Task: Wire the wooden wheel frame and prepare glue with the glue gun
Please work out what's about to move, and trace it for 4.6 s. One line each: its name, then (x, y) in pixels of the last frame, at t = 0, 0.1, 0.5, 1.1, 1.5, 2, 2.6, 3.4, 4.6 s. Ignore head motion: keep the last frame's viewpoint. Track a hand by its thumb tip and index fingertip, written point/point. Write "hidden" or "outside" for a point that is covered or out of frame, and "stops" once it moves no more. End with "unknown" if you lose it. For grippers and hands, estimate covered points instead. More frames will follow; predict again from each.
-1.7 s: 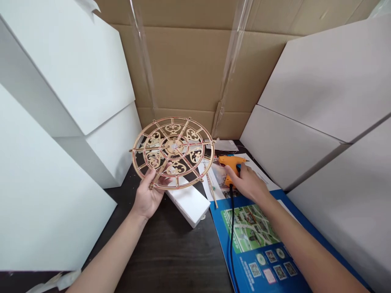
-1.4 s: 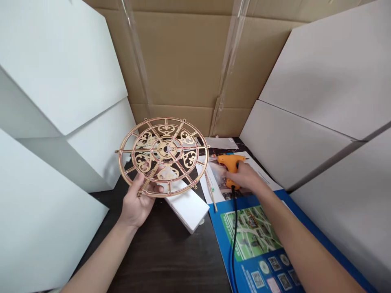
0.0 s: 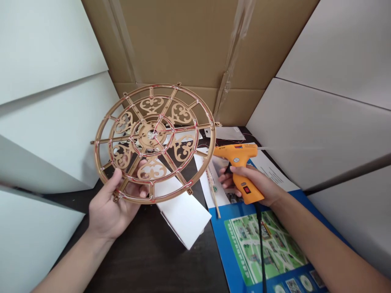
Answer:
orange hot glue gun: (239, 161) (240, 161) (236, 164) (235, 167) stops
right hand: (227, 167)/(222, 172) (227, 167)/(222, 172) (222, 171)/(222, 174) (222, 176)/(223, 180) (222, 176)/(223, 181) stops

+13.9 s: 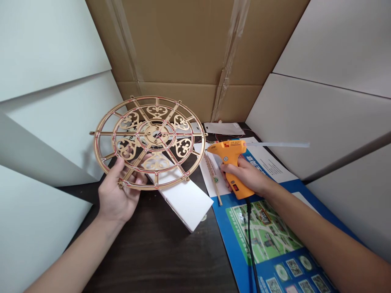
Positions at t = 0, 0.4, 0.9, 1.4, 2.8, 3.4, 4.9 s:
orange hot glue gun: (230, 157) (230, 157) (233, 158) (241, 153) (266, 165) (261, 169) (256, 176)
thin wooden stick: (214, 183) (214, 183) (214, 183) (214, 183) (214, 183) (214, 183) (212, 145)
left hand: (123, 159)/(133, 154) (124, 160)/(133, 154) (122, 159)/(132, 155) (122, 159)/(132, 154) (124, 159)/(133, 149) (123, 159)/(130, 154) (119, 159)/(125, 153)
right hand: (218, 167)/(225, 173) (218, 168)/(224, 172) (219, 167)/(224, 169) (224, 159)/(224, 162) (253, 168)/(263, 169) (250, 178)/(261, 173) (208, 147)/(209, 157)

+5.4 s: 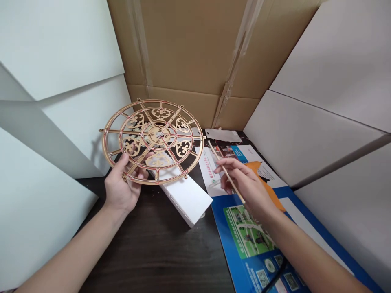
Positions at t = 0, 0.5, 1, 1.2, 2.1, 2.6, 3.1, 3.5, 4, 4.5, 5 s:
thin wooden stick: (227, 173) (232, 194) (231, 189) (229, 187) (229, 190) (229, 192) (229, 188) (231, 190) (230, 190) (231, 188) (233, 186)
left hand: (128, 155)/(137, 148) (129, 154)/(138, 149) (129, 155)/(140, 150) (129, 155)/(139, 149) (127, 157)/(141, 150) (129, 155)/(142, 149) (133, 155)/(140, 154) stops
right hand: (227, 167)/(217, 163) (216, 175)/(222, 189) (216, 172)/(220, 184) (215, 173)/(218, 184) (214, 176)/(220, 186) (213, 177)/(221, 189) (216, 174)/(219, 186) (216, 174)/(224, 188) (213, 181)/(215, 181) (218, 177)/(218, 178) (220, 170)/(223, 184)

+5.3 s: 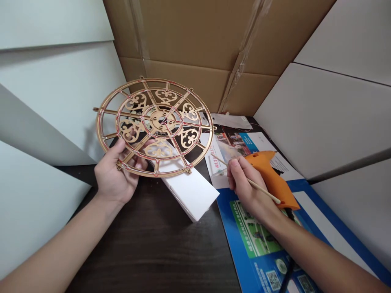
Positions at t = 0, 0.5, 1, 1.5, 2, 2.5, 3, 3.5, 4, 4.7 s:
thin wooden stick: (246, 178) (246, 178) (245, 177) (250, 178) (247, 177) (246, 177) (251, 174) (257, 175) (246, 174) (249, 173)
left hand: (123, 142)/(129, 146) (122, 141)/(133, 142) (121, 142)/(135, 138) (123, 141)/(136, 137) (122, 141)/(137, 137) (123, 142)/(136, 137) (122, 142)/(136, 137) (122, 142)/(134, 139) (121, 141)/(136, 136) (123, 140)/(138, 137)
right hand: (231, 159)/(234, 177) (232, 160)/(232, 176) (231, 159)/(229, 172) (239, 160)/(234, 168) (235, 158)/(230, 174) (232, 159)/(227, 174) (239, 158)/(231, 170) (247, 158)/(237, 166) (235, 159)/(228, 174) (239, 157)/(230, 169)

